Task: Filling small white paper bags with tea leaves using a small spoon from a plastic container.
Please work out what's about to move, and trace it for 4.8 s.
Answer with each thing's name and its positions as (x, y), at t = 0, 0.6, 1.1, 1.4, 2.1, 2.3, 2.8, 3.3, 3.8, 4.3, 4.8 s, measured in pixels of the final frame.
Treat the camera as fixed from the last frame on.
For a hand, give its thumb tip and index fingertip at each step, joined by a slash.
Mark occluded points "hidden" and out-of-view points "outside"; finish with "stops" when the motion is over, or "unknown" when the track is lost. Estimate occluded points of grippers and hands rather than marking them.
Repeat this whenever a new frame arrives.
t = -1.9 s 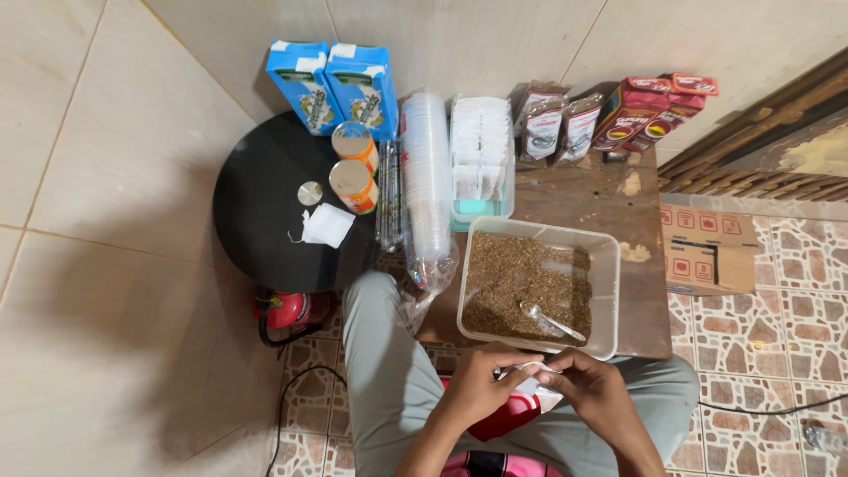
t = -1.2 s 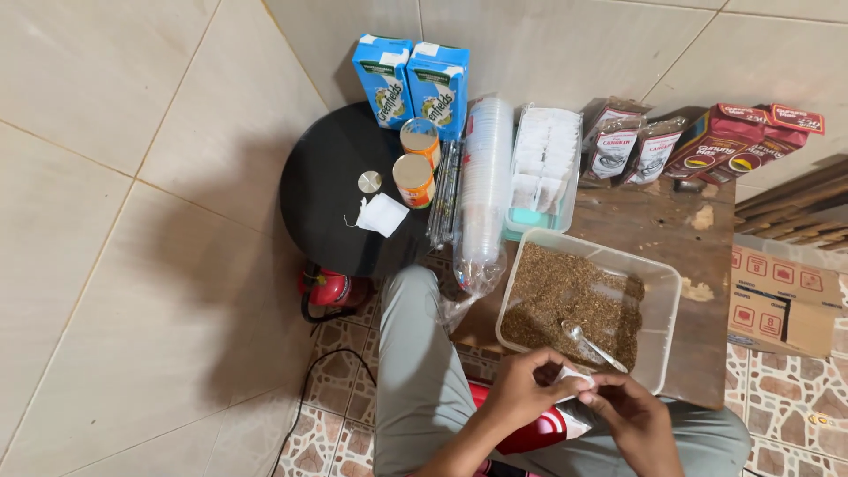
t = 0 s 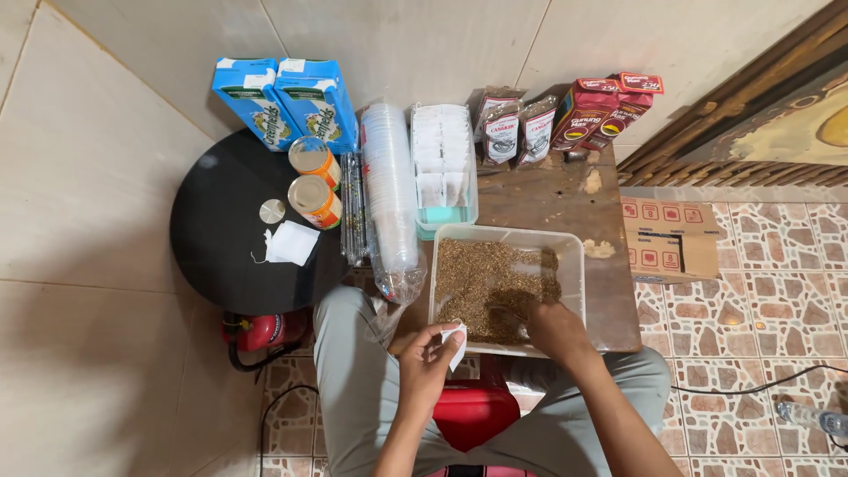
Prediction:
small white paper tea bag: (454, 344) (477, 325) (485, 341) (484, 344) (498, 323) (497, 332) (484, 333) (476, 330) (467, 329) (482, 350) (470, 328)
small metal spoon: (517, 319) (549, 303) (516, 311) (507, 315) (519, 308) (536, 303) (509, 306) (506, 310) (512, 309) (494, 313) (506, 305)
left hand: (458, 337)/(456, 329) (488, 331)/(479, 315) (498, 340)/(482, 307) (501, 343)/(483, 297) (495, 338)/(496, 325) (491, 337)/(489, 327) (489, 332)/(479, 313) (477, 321)/(479, 320) (486, 326)/(480, 317) (494, 326)/(500, 350) (477, 319)/(469, 311)
right hand: (515, 322)/(538, 326) (565, 319)/(562, 312) (528, 332)/(510, 321) (506, 340)/(499, 339) (501, 333)/(500, 332) (511, 332)/(515, 320) (499, 338)/(499, 340) (495, 346)/(496, 345) (489, 347)/(493, 341) (510, 343)/(506, 342) (502, 337)/(504, 327)

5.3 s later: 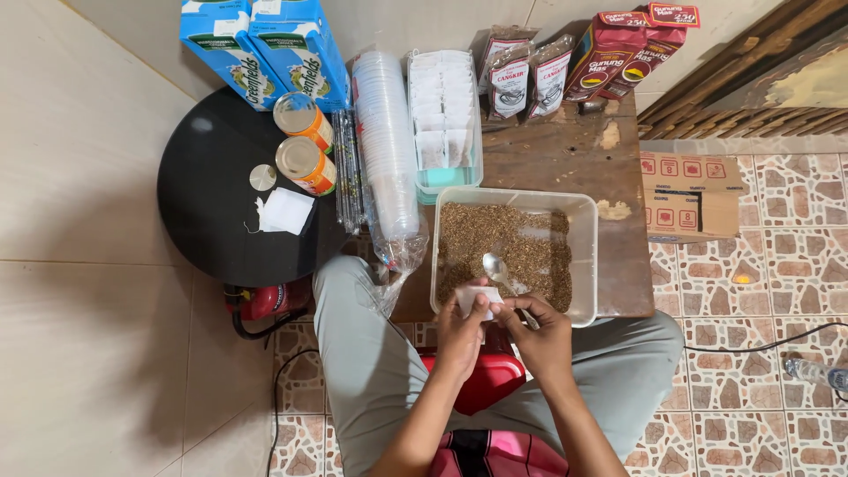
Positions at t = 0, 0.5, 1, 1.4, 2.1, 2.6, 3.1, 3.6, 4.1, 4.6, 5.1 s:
small white paper tea bag: (478, 301) (476, 301) (477, 302) (488, 300) (495, 314) (503, 313) (499, 313) (502, 321) (507, 304) stops
small metal spoon: (504, 278) (505, 279) (511, 274) (508, 278) (514, 288) (512, 284) (506, 281) (519, 287) (523, 279) (521, 277) (516, 283)
left hand: (483, 295)/(481, 286) (488, 298)/(485, 293) (484, 299)/(478, 288) (496, 326)/(494, 288) (498, 316)/(504, 299) (501, 315)/(518, 291) (501, 319)/(520, 288) (507, 337)/(521, 292) (502, 318)/(517, 286) (502, 309)/(510, 288) (503, 314)/(520, 297)
right hand: (494, 308)/(501, 304) (491, 317)/(502, 302) (502, 314)/(505, 297) (504, 312)/(509, 305) (499, 322)/(508, 318) (503, 320)/(512, 314) (513, 317)/(507, 316) (514, 325)/(511, 323) (520, 311)/(522, 307) (517, 303)/(516, 299) (516, 312)/(509, 305)

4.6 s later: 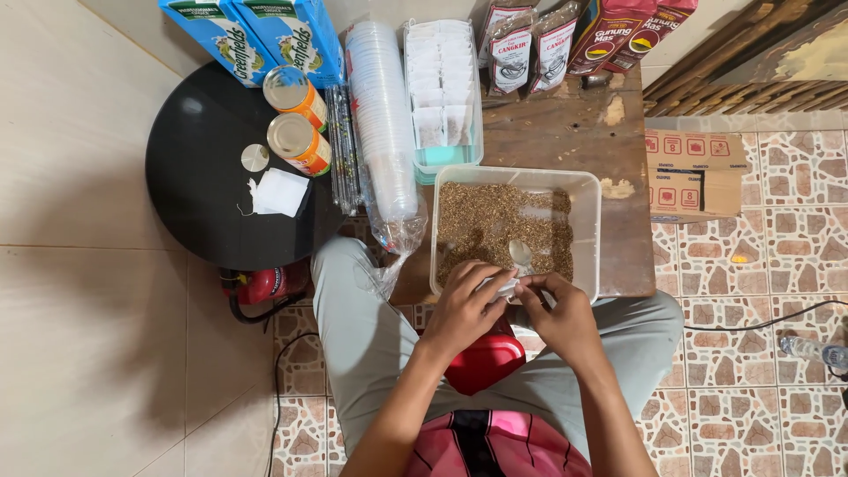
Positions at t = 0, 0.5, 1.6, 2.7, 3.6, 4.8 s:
small white paper tea bag: (506, 288) (505, 293) (511, 296) (462, 270) (457, 268) (497, 272)
small metal spoon: (523, 262) (518, 268) (507, 264) (533, 238) (492, 260) (549, 259)
left hand: (504, 295)/(512, 274) (505, 300)/(523, 283) (519, 314)/(510, 300) (468, 276)/(465, 242) (464, 276)/(455, 239) (507, 286)/(505, 240)
right hand: (520, 289)/(518, 284) (518, 298)/(511, 290) (517, 292)/(510, 292) (548, 248)/(544, 244) (507, 263)/(500, 259) (551, 263)/(549, 254)

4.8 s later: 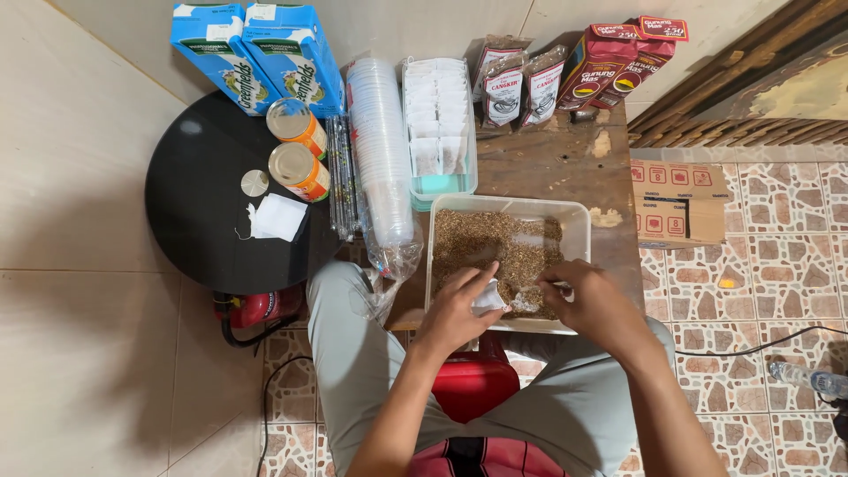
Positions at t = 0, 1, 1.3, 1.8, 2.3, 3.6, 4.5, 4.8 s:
small white paper tea bag: (489, 298) (476, 286) (478, 290) (464, 289) (426, 291) (481, 290) (483, 293) (475, 295)
small metal spoon: (539, 286) (504, 283) (500, 288) (530, 272) (509, 280) (527, 284) (508, 293) (568, 287)
left hand: (498, 312)/(496, 266) (498, 285)/(472, 253) (498, 287)/(475, 255) (484, 288)/(466, 262) (453, 281)/(422, 258) (489, 294)/(491, 259) (486, 290)/(489, 257) (499, 288)/(472, 261)
right hand: (541, 290)/(539, 281) (522, 296)/(531, 291) (520, 299)/(522, 295) (560, 289)/(563, 277) (529, 284)/(533, 279) (560, 281)/(557, 282) (520, 303)/(522, 297) (601, 298)/(612, 288)

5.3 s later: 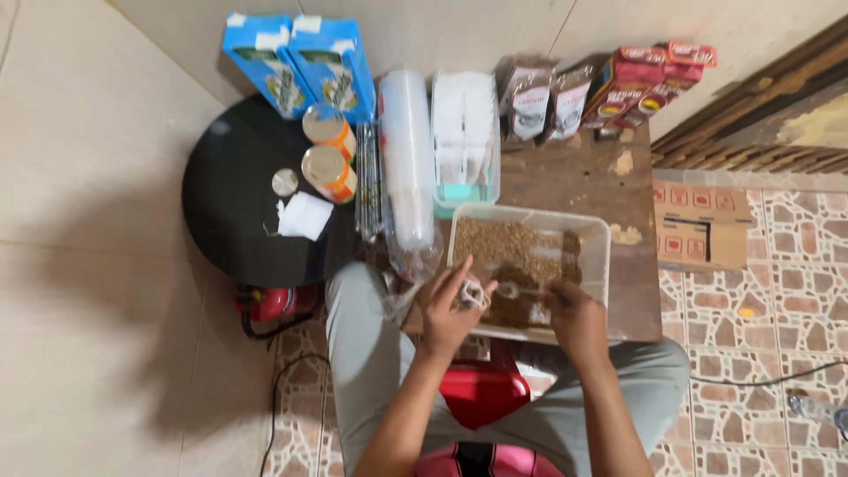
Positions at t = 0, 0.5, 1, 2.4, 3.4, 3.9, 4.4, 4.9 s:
small white paper tea bag: (470, 294) (463, 293) (495, 294) (470, 284) (497, 288) (505, 284) (500, 285) (496, 282)
small metal spoon: (522, 291) (497, 295) (566, 290) (551, 299) (549, 307) stops
left hand: (492, 289)/(472, 261) (486, 291)/(469, 258) (510, 298)/(502, 266) (493, 280)/(470, 248) (516, 293)/(493, 254) (515, 301)/(491, 258) (488, 287)/(486, 276) (483, 279)/(484, 273)
right hand: (543, 293)/(546, 289) (509, 295)/(507, 291) (601, 289)/(595, 292) (567, 307)/(569, 302) (495, 302)/(511, 299) (518, 296)/(520, 289) (516, 286)/(516, 283) (510, 279)/(510, 277)

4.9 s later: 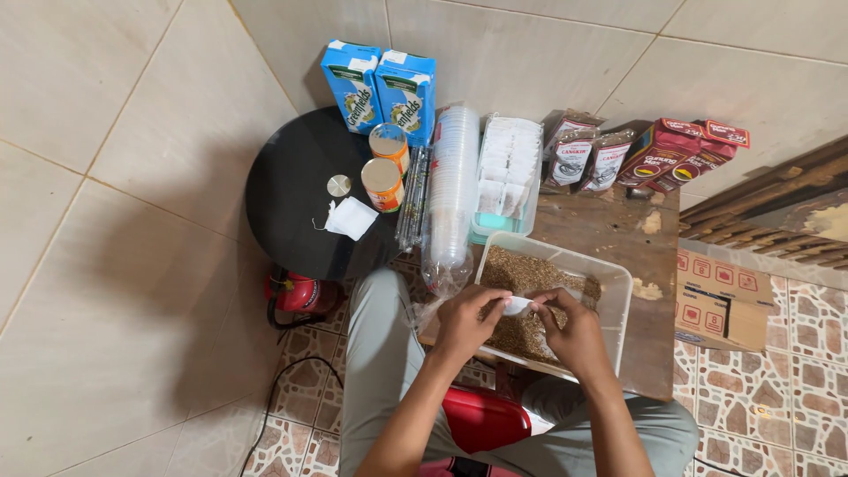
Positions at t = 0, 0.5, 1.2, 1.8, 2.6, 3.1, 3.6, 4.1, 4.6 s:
small white paper tea bag: (517, 306) (512, 308) (521, 308) (518, 303) (515, 307) (535, 225) (494, 205) (489, 196) (495, 182)
left hand: (505, 301)/(507, 295) (505, 299)/(507, 297) (512, 305)/(512, 297) (506, 299)/(506, 293) (506, 295)/(505, 290) (474, 286)/(469, 264) (436, 288)/(436, 271) (437, 293)/(437, 275) (434, 293)/(438, 278)
right hand: (530, 306)/(530, 304) (526, 313)/(519, 308) (533, 317)/(530, 313) (532, 308)/(532, 310) (529, 309)/(530, 299) (549, 232)/(546, 237) (502, 207)/(499, 203) (494, 208)/(492, 187) (496, 195)/(506, 197)

